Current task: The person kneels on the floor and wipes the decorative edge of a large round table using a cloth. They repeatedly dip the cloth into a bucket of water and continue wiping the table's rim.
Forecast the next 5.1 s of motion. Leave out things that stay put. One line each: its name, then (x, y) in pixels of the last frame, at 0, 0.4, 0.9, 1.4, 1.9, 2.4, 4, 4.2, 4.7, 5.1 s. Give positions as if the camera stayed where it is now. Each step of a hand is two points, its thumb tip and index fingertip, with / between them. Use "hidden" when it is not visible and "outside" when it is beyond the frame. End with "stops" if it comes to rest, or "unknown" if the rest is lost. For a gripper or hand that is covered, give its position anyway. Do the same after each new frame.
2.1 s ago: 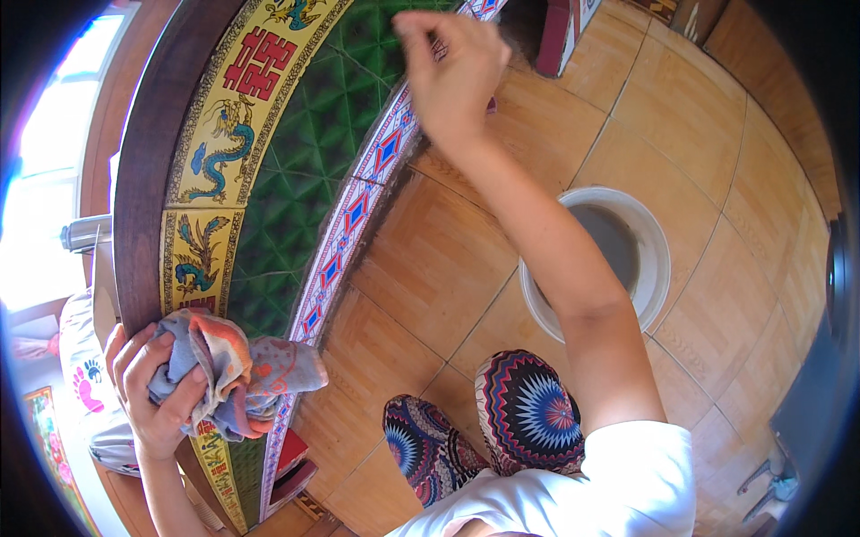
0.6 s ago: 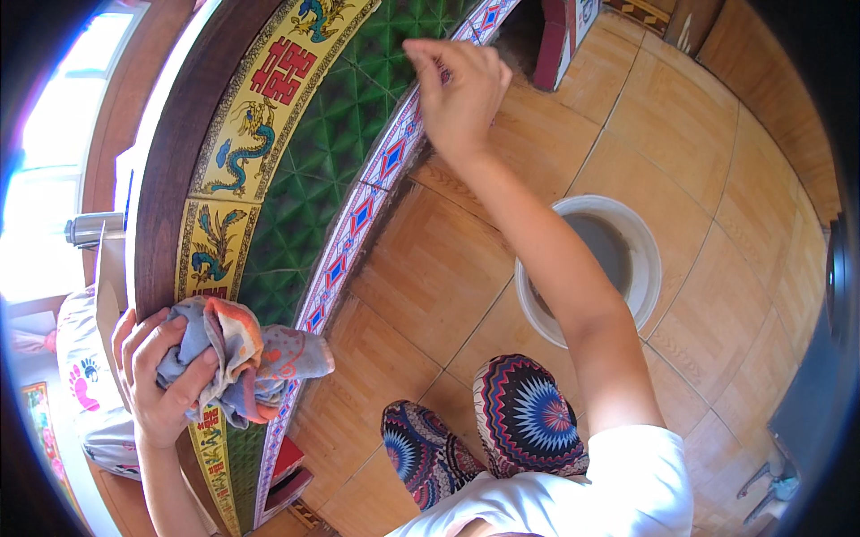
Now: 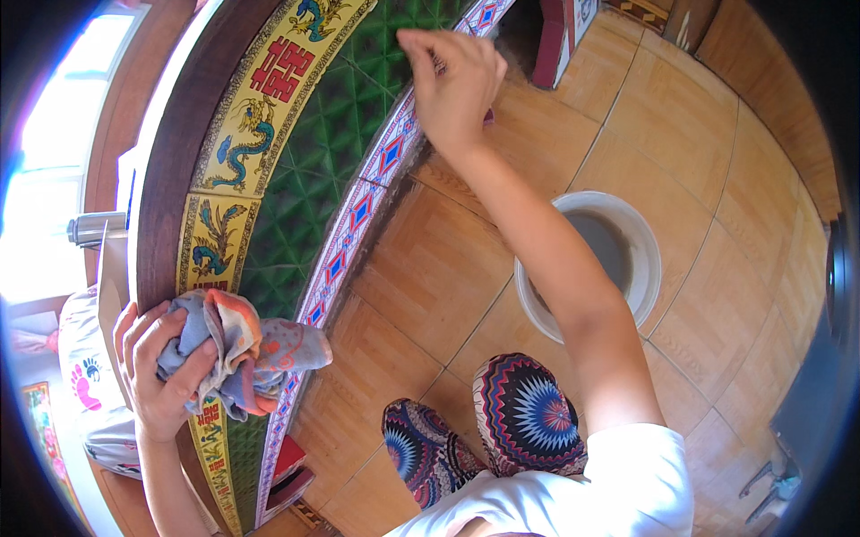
blue-gray and orange patterned cloth: (236, 352) (238, 346) (239, 346) (216, 351) (470, 36) (477, 63) (433, 102) (444, 108) (459, 96) (449, 30)
left hand: (200, 362)/(202, 347) (202, 352)/(211, 345) (202, 358)/(209, 341) (212, 358)/(155, 325) (205, 361)/(174, 298) (193, 361)/(177, 313) (191, 352)/(189, 314) stops
right hand: (408, 46)/(403, 35) (417, 81)/(405, 24) (412, 97)/(407, 36) (229, 412)/(203, 333) (412, 23)/outside (420, 35)/(432, 19) (359, 158)/(356, 115) (387, 88)/(401, 53) (370, 137)/(371, 96) (373, 63)/(410, 25)

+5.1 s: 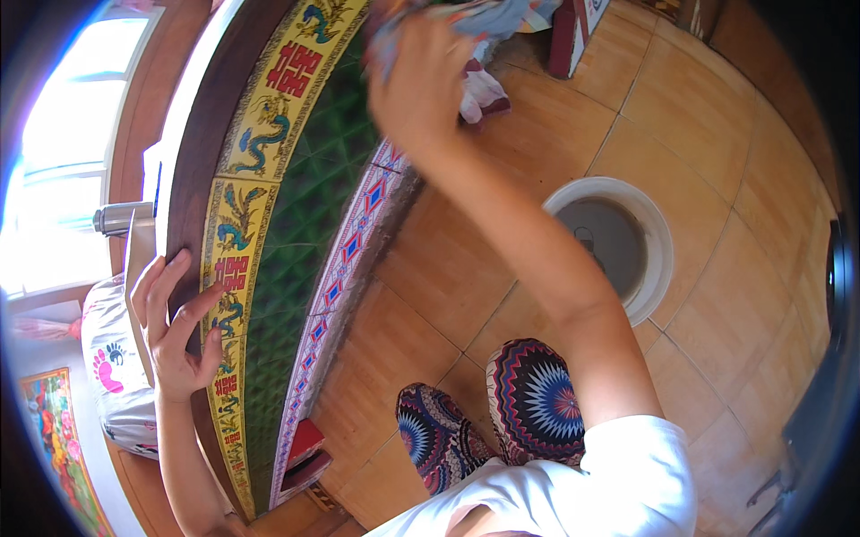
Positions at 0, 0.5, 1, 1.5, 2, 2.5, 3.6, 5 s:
blue-gray and orange patterned cloth: (450, 24) (512, 21) (338, 289) (374, 439) (337, 436) (362, 400) (373, 388) (147, 249)
left hand: (208, 323)/(207, 290) (207, 319)/(207, 285) (210, 309)/(203, 275) (323, 393)/(376, 366) (323, 430)/(322, 399) (327, 417)/(327, 387) (349, 403)/(351, 382) (407, 435)/(403, 431)
right hand: (381, 58)/(413, 21) outside (321, 302)/(319, 271) (358, 426)/(347, 403) (350, 449)/(335, 423) (423, 98)/(432, 48) (399, 283)/(404, 246) (92, 297)/(105, 204)

